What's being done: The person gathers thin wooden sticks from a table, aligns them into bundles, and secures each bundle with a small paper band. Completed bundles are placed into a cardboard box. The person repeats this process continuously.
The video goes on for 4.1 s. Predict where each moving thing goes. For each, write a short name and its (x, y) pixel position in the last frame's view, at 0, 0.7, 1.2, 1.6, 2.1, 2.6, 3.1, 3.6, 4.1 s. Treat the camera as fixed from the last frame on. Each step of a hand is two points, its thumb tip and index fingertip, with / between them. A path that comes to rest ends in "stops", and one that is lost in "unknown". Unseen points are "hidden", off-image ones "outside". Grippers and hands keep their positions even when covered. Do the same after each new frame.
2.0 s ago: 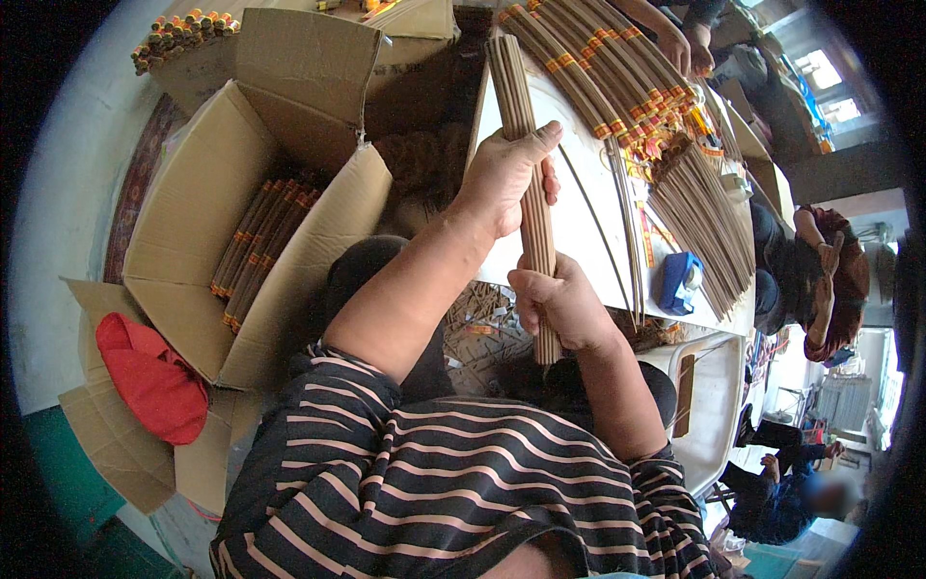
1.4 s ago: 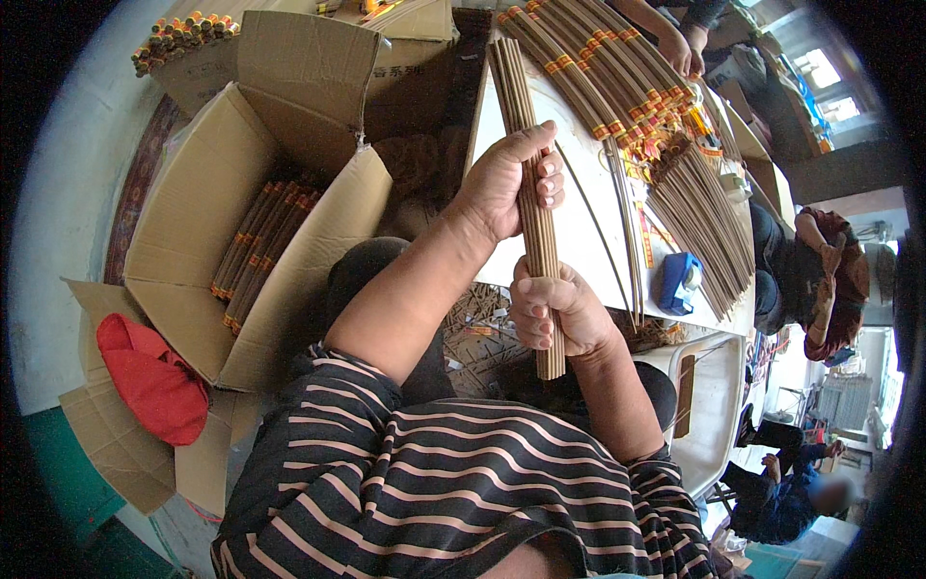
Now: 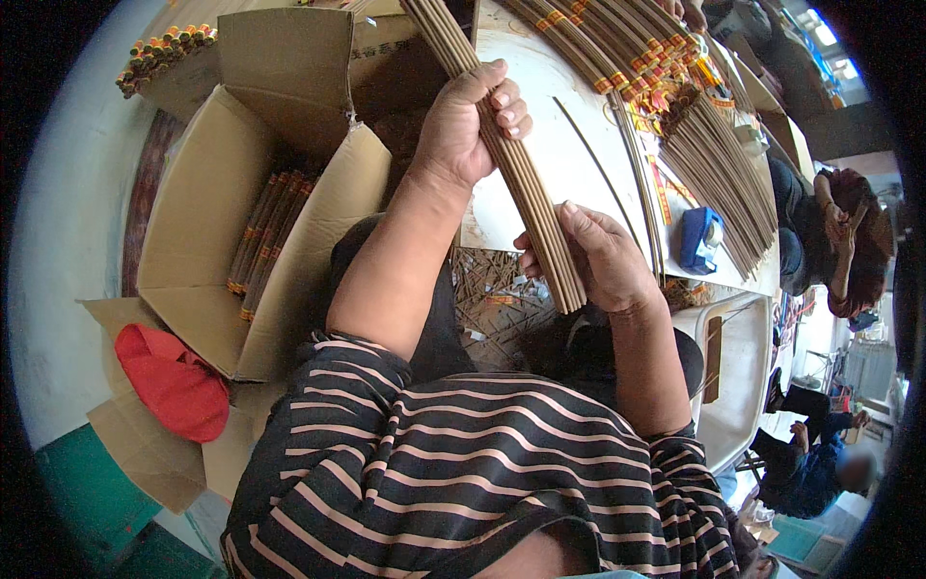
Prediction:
left hand: (502, 64)/(488, 92) (486, 80)/(508, 63) (469, 103)/(512, 53) (500, 95)/(514, 53) (477, 109)/(517, 46) (475, 107)/(517, 47) (472, 102)/(514, 44) (492, 82)/(517, 49) (492, 106)/(518, 52)
right hand: (565, 205)/(532, 221) (557, 219)/(533, 230) (559, 215)/(537, 232) (549, 226)/(539, 222) (559, 219)/(539, 223) (543, 226)/(526, 215) (551, 219)/(528, 219) (544, 229)/(529, 214) (553, 222)/(530, 217)

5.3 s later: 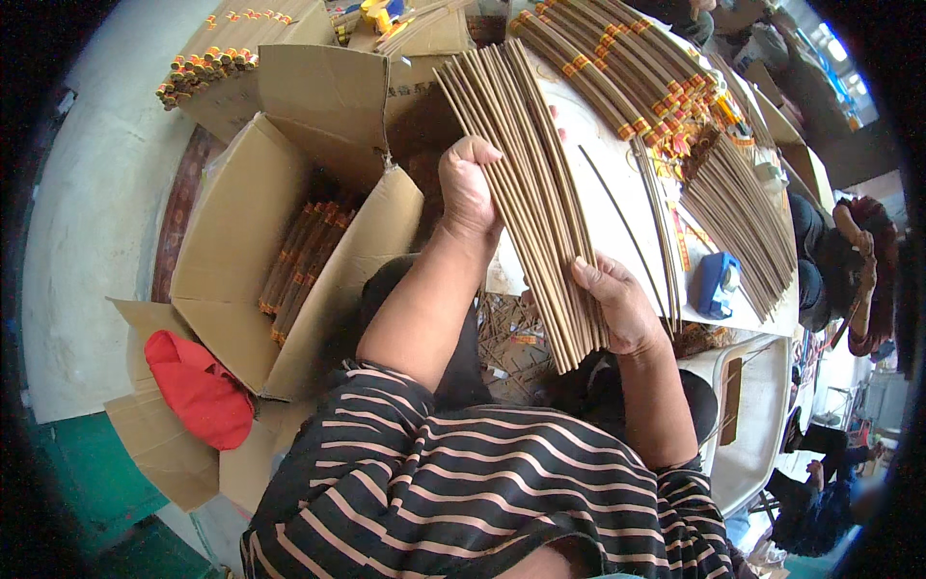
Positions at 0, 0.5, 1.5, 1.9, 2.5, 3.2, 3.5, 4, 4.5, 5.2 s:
bundle of thin wooden sticks: (538, 200) (539, 208) (567, 167) (622, 178) (586, 138) (554, 133) (562, 129) (617, 172) (585, 159) (571, 195)
single thin wooden stick: (628, 229) (628, 229) (628, 229) (628, 229) (628, 229) (618, 211) (645, 199) hidden hidden hidden
left hand: (487, 149)/(538, 104) (506, 131)/(534, 107) (614, 126)/(604, 100) (685, 190)/(673, 158) (630, 114)/(612, 112) (586, 79)/(565, 95) (607, 89)/(584, 103) (674, 185)/(656, 170) (628, 126)/(612, 124) (595, 113)/(582, 122)
right hand: (574, 260)/(549, 256) (565, 268)/(544, 261) (536, 273)/(547, 244) (564, 220)/(565, 205) (573, 212)/(588, 203) (643, 249)/(649, 247) (648, 232)/(659, 222) (557, 218)/(571, 184) (553, 239)/(562, 221) (547, 255)/(564, 255)

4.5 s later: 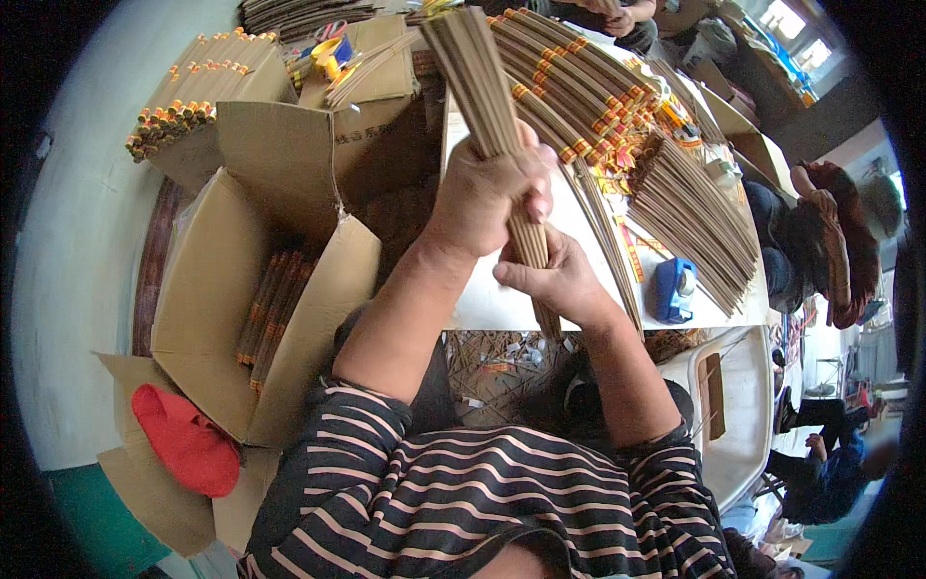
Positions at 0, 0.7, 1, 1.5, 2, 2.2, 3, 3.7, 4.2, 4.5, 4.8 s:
bundle of thin wooden sticks: (515, 195) (507, 231) (511, 224) (505, 252) (504, 254) (498, 257) (494, 260) (500, 257) (537, 225) (563, 225) (560, 207)
left hand: (549, 159)/(534, 159) (521, 149)/(510, 159) (529, 155)/(512, 156) (518, 178)/(511, 192) (507, 171)/(500, 189) (498, 168)/(490, 185) (481, 158)/(480, 170) (509, 179)/(495, 191) (587, 219)/(554, 223) (593, 235)/(570, 241) (584, 220)/(570, 205)
right hand: (495, 274)/(504, 255) (492, 290)/(509, 287) (493, 289)/(513, 286) (493, 316)/(506, 313) (499, 311)/(514, 309) (489, 321)/(505, 315) (486, 328)/(502, 325) (491, 326)/(509, 319) (494, 285)/(502, 264) (497, 261)/(507, 228) (497, 262)/(502, 240)

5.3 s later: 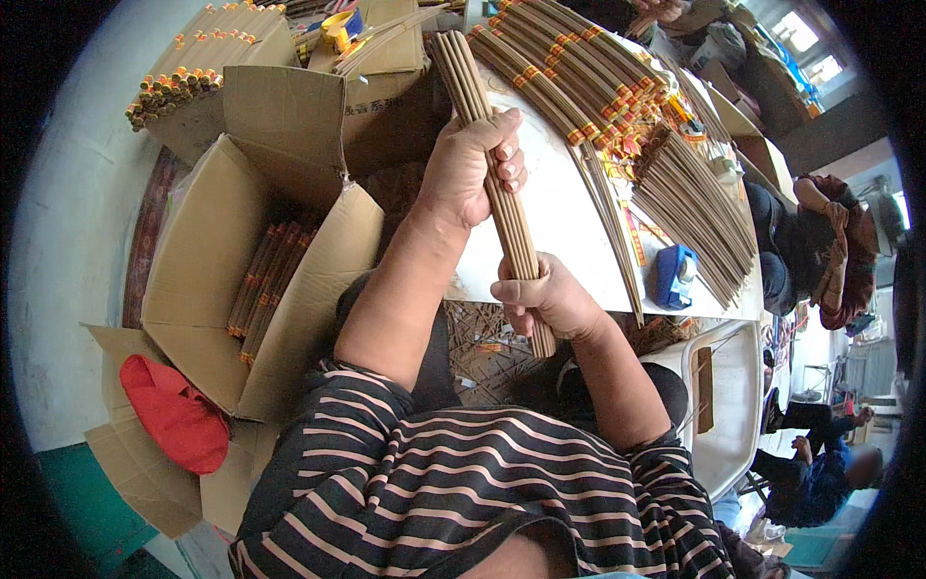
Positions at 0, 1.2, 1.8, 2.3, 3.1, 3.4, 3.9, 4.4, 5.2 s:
bundle of thin wooden sticks: (505, 200) (504, 195) (499, 197) (492, 183) (428, 162) (473, 169) (489, 184) (557, 180) (482, 188)
single thin wooden stick: hidden hidden hidden hidden (598, 221) (574, 231) stops
left hand: (512, 110)/(496, 134) (519, 125)/(504, 148) (516, 139)/(506, 173) (511, 141)/(513, 165) (410, 103)/(412, 130) (486, 122)/(473, 152) (514, 118)/(495, 141) (604, 185)/(583, 168) (481, 101)/(469, 129)
right hand: (492, 289)/(504, 283) (501, 280)/(515, 275) (504, 274)/(517, 263) (533, 248)/(541, 240) (619, 271)/(627, 272) (564, 238)/(576, 226) (489, 264)/(504, 271) (503, 229)/(508, 207) (497, 264)/(515, 268)

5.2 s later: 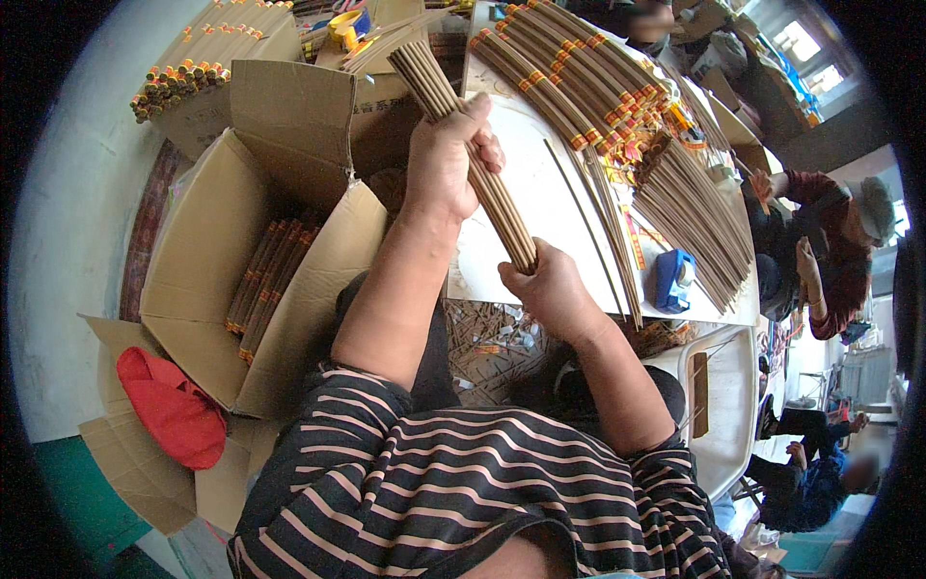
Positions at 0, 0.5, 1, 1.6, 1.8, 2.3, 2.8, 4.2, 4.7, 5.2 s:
bundle of thin wooden sticks: (488, 188) (524, 175) (492, 184) (490, 191) (489, 209) (494, 187) (495, 178) (462, 174) (478, 180) (598, 204)
left hand: (489, 103)/(477, 130) (566, 189)/(545, 192) (510, 124)/(490, 148) (497, 141)/(496, 171) (476, 127)/(479, 160) (502, 132)/(498, 166) (514, 143)/(515, 170) (459, 117)/(453, 152) (498, 123)/(480, 140) (624, 203)/(613, 184)
right hand: (500, 264)/(517, 268) (492, 244)/(502, 232) (498, 267)/(517, 265) (512, 273)/(528, 275) (495, 306)/(513, 307) (503, 276)/(516, 270) (520, 250)/(534, 244) (591, 224)/(599, 224) (500, 255)/(521, 257) (514, 220)/(527, 187)

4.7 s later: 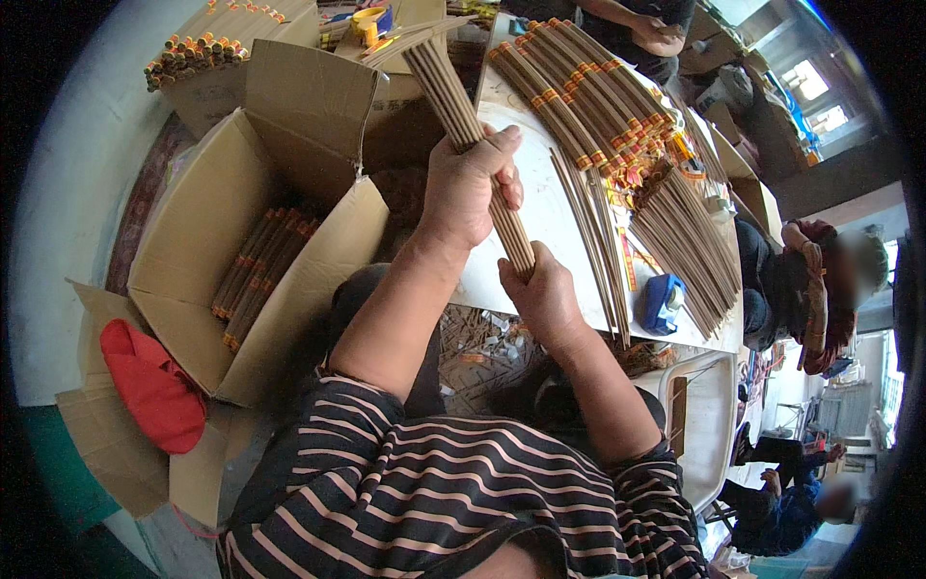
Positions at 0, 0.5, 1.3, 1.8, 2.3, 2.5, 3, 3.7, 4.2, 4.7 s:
bundle of thin wooden sticks: (492, 188) (602, 223) (495, 181) (496, 177) (416, 158) (428, 161) (494, 186) (493, 183) (590, 197) (580, 202)
single thin wooden stick: hidden hidden hidden hidden (555, 269) (592, 247) (571, 234) stops
left hand: (522, 136)/(502, 150) (630, 224)/(621, 206) (520, 131)/(510, 165) (519, 130)/(510, 168) (397, 85)/(400, 119) (411, 88)/(408, 129) (508, 129)/(492, 161) (505, 115)/(488, 141) (643, 215)/(612, 216) (630, 222)/(604, 223)
right hand: (503, 263)/(523, 267) (518, 231)/(534, 201) (515, 257)/(543, 243) (518, 257)/(533, 251) (592, 335)/(603, 328) (606, 298)/(616, 295) (515, 246)/(516, 246) (500, 248)/(524, 252) (522, 234)/(526, 216) (521, 234)/(522, 221)

